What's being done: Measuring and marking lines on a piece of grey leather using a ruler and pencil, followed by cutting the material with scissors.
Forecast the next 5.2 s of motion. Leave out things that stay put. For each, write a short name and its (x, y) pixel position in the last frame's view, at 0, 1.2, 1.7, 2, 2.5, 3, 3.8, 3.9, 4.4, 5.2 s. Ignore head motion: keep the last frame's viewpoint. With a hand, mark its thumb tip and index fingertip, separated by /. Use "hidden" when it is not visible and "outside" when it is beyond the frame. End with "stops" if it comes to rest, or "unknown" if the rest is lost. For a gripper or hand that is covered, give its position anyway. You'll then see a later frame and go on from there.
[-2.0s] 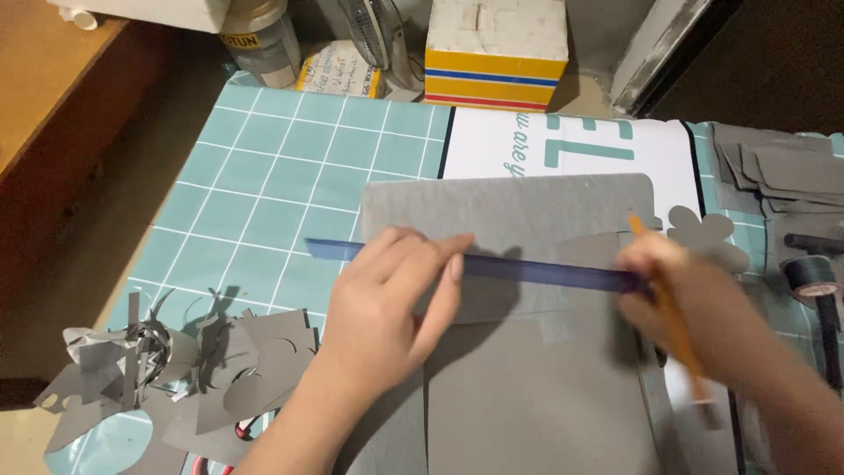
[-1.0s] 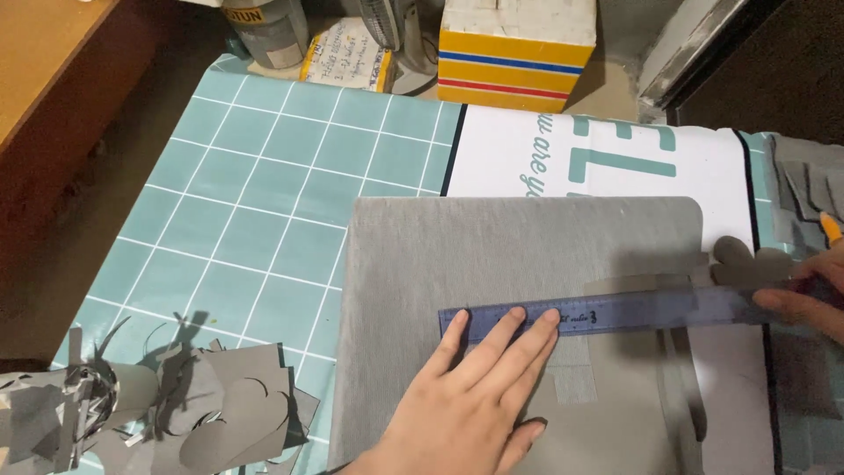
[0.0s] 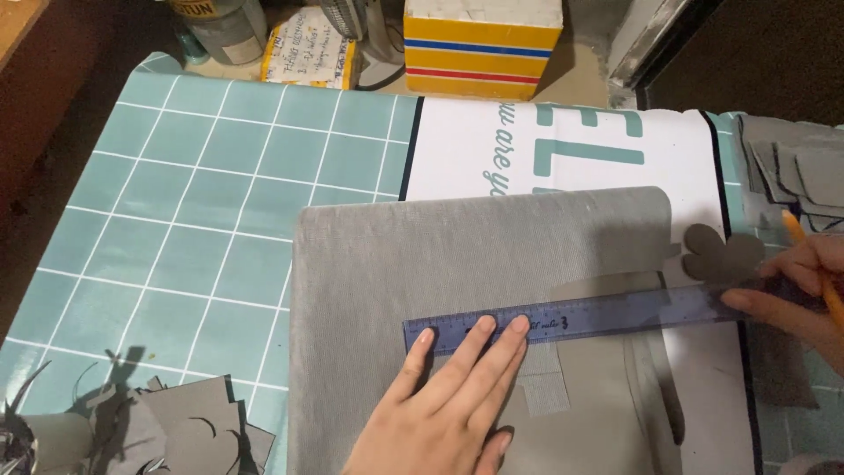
blue transparent ruler: (604, 314) (605, 314) (631, 312) (634, 311) (581, 321) (602, 318) (597, 367) (596, 369) (657, 293) outside
orange pencil: (823, 280) (774, 206) (595, 293) (591, 288) (675, 261) (703, 250) (795, 428) (805, 422) outside outside
left hand: (508, 437)/(523, 344) (511, 438)/(524, 344) (509, 433)/(520, 345) (508, 435)/(519, 346) (507, 436)/(523, 342) (508, 438)/(525, 343) (401, 368)/(404, 389) (366, 332)/(361, 371) (327, 280)/(331, 314) outside
right hand: (732, 300)/(795, 295) (717, 241)/(690, 248) (463, 281)/(502, 324) (462, 278)/(521, 313) (550, 260)/(615, 288) (607, 241)/(632, 289) (687, 386)/(737, 378) (694, 381)/(748, 378) (792, 384)/(813, 405) outside

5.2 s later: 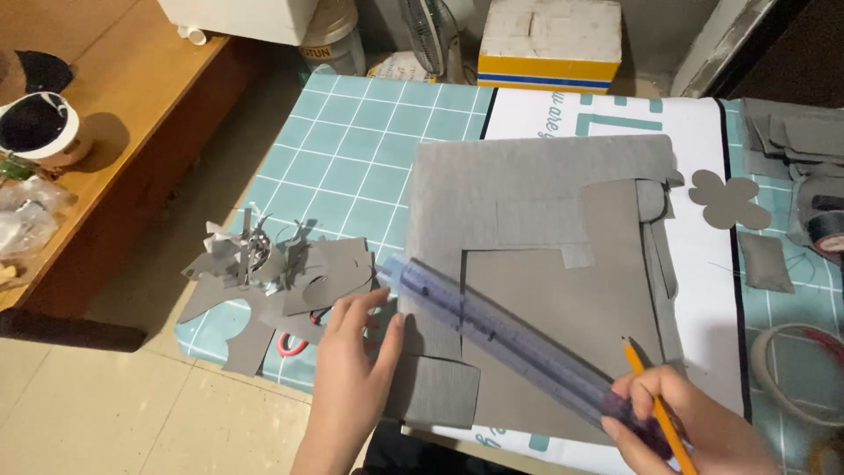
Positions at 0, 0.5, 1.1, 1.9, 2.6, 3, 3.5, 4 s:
blue transparent ruler: (527, 354) (579, 330) (506, 242) (518, 232) (525, 258) (569, 273) (625, 359) (636, 350)
orange pencil: (662, 416) (690, 431) (572, 345) (566, 326) (582, 383) (634, 398) (826, 426) (792, 297)
light grey textured leather sheet: (475, 205) (473, 202) (498, 196) (482, 204) (475, 209) (487, 208) (492, 209) (486, 213)
left hand: (399, 320)/(394, 298) (430, 328)/(410, 306) (476, 343)/(445, 287) (460, 314)/(479, 272) (504, 368)/(476, 290) (520, 402)/(483, 308) (498, 434)/(516, 372) (519, 437)/(530, 390)
right hand: (616, 430)/(640, 421) (637, 405)/(667, 409) (543, 307)/(554, 301) (519, 297)/(547, 295) (535, 346)/(563, 337) (572, 357)/(602, 352) (772, 419)/(798, 424) (716, 327)/(794, 324)

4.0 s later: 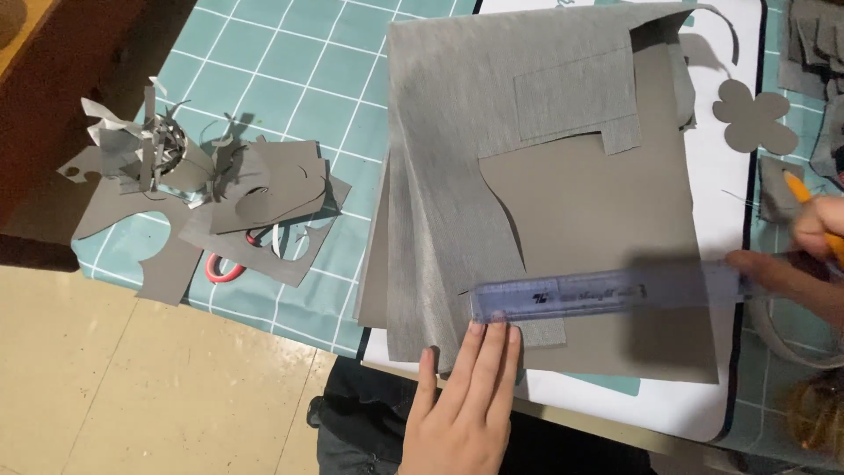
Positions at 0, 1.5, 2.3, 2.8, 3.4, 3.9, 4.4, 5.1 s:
blue transparent ruler: (640, 286) (619, 291) (622, 293) (624, 296) (617, 296) (597, 296) (599, 297) (603, 303)
orange pencil: (828, 231) (790, 241) (798, 315) (791, 315) (788, 282) (758, 278) (763, 273) (775, 280)
left hand: (499, 380)/(515, 328) (498, 361)/(511, 325) (492, 347)/(512, 328) (496, 335)/(514, 321) (497, 365)/(514, 331) (494, 362)/(511, 326) (495, 354)/(513, 326) (495, 354)/(512, 327)
right hand: (727, 263)/(822, 262) (698, 276)/(776, 264) (680, 286)/(765, 279) (678, 287)/(756, 283) (681, 280)/(763, 272) (657, 281)/(741, 270) (669, 280)/(744, 263) (673, 293)/(742, 277)

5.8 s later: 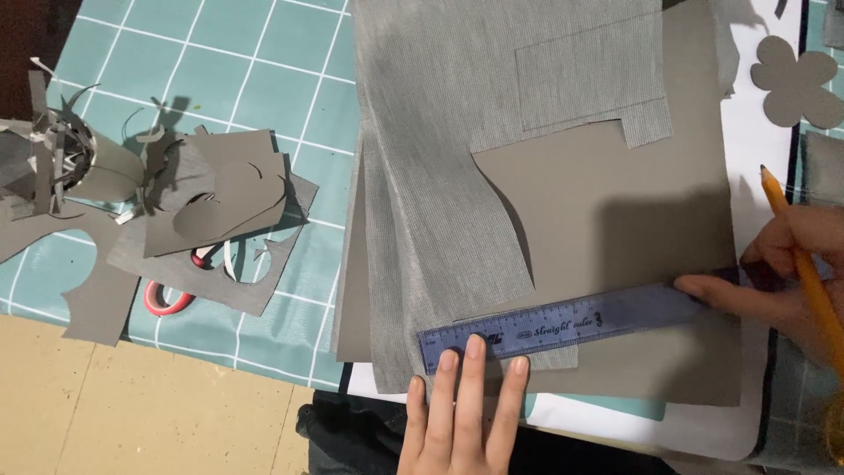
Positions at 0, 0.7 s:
orange pencil: (810, 280) (803, 259)

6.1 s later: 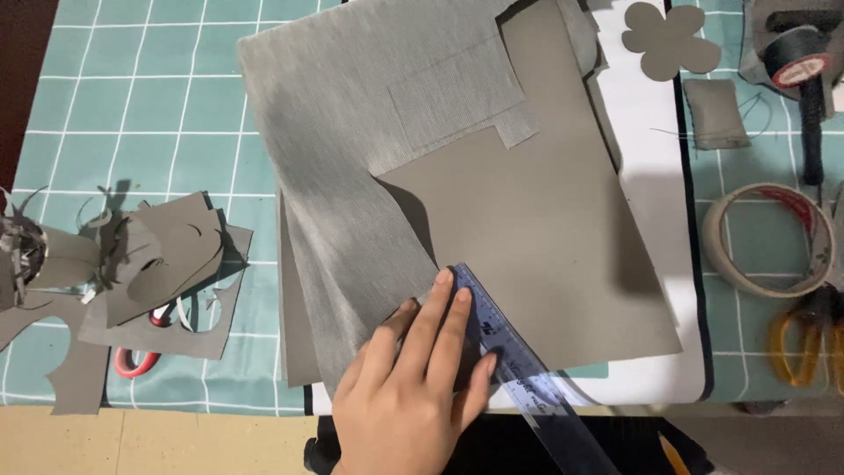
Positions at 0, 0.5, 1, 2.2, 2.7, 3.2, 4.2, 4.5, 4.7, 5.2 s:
blue transparent ruler: (543, 402) (581, 345) (607, 307) (588, 276) (571, 271) (553, 263) (530, 277) stops
orange pencil: hidden hidden (843, 332) (753, 251) (738, 246) (693, 231) (665, 251) (664, 251) (668, 249) (662, 225)
left hand: (493, 344)/(462, 291) (490, 373)/(466, 298) (460, 381)/(457, 328) (452, 381)/(471, 347) (437, 411)/(461, 353) (445, 411)/(472, 350) (450, 382)/(472, 345) (443, 400)/(450, 328) (441, 400)/(451, 325) (442, 399)/(451, 321)

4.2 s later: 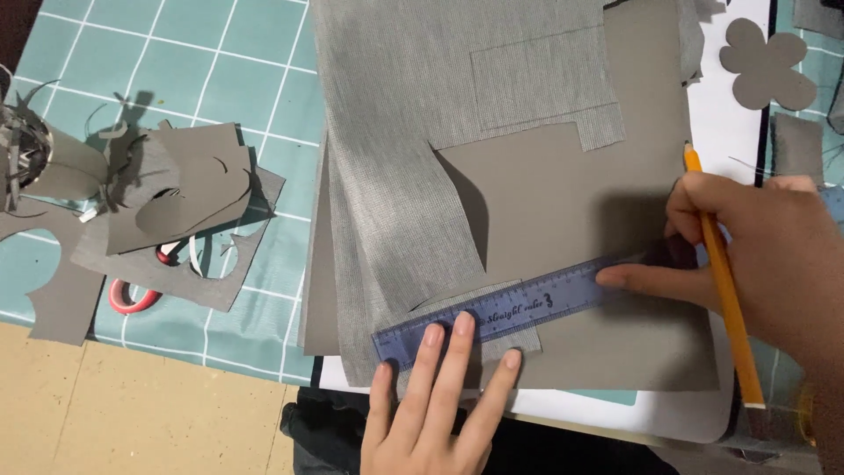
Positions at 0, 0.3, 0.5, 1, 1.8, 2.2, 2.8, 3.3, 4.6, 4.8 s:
orange pencil: (725, 288) (722, 287) (728, 286) (732, 261) (715, 253) (715, 250) (718, 252) (713, 251) (704, 245) (718, 231)
left hand: (485, 383)/(513, 348) (472, 400)/(489, 325) (470, 399)/(491, 322) (472, 398)/(493, 318) (476, 385)/(493, 318) (471, 383)/(497, 317) (469, 383)/(497, 317) (491, 358)/(496, 328) (481, 369)/(507, 311) (491, 367)/(509, 313)
right hand: (608, 288)/(707, 244) (608, 283)/(706, 244) (612, 286)/(709, 248) (618, 285)/(694, 227) (611, 281)/(695, 227) (610, 277)/(702, 218) (613, 277)/(702, 220) (610, 283)/(695, 220) (614, 276)/(691, 221) (622, 259)/(703, 200)

